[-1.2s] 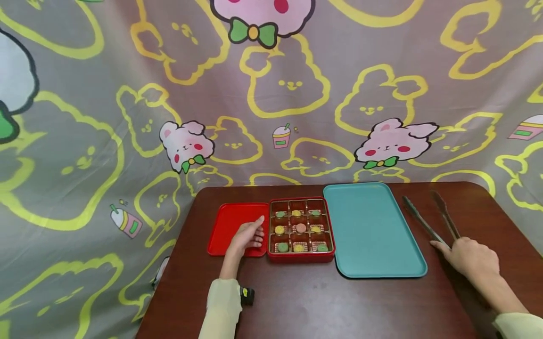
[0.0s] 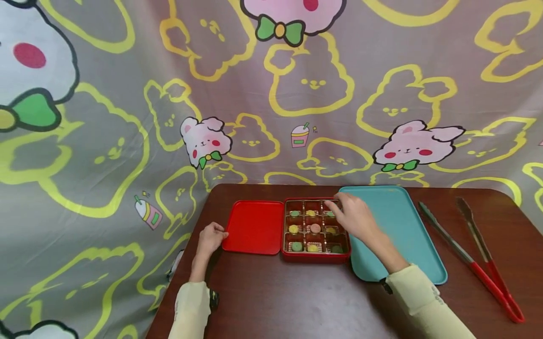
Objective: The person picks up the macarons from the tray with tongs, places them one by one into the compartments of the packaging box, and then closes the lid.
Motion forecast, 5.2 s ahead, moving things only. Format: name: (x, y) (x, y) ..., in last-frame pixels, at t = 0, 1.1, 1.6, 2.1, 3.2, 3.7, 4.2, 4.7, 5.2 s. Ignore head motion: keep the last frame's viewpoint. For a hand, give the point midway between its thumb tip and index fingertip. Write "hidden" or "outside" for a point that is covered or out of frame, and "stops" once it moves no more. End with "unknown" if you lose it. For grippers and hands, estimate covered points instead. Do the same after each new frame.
red square box lid: (254, 227) (239, 230) (235, 233) (233, 224) (300, 184) (314, 188) (314, 202) (317, 213) (318, 221)
left hand: (224, 234) (208, 239) (204, 240) (205, 232) (267, 196) (278, 193) (279, 194) (286, 207) (289, 214)
right hand: (330, 203) (258, 232) (257, 240) (258, 228) (334, 190) (348, 189) (347, 197) (348, 211) (345, 219)

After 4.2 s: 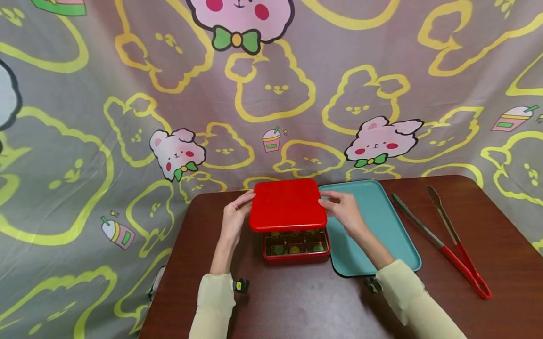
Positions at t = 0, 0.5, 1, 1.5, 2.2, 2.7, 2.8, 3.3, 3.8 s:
red square box lid: (288, 204) (293, 214) (294, 222) (294, 224) stops
left hand: (254, 198) (263, 211) (267, 217) (269, 221) (270, 222) (269, 223) (270, 224) (269, 226) (269, 229)
right hand: (320, 196) (322, 210) (320, 217) (320, 219) stops

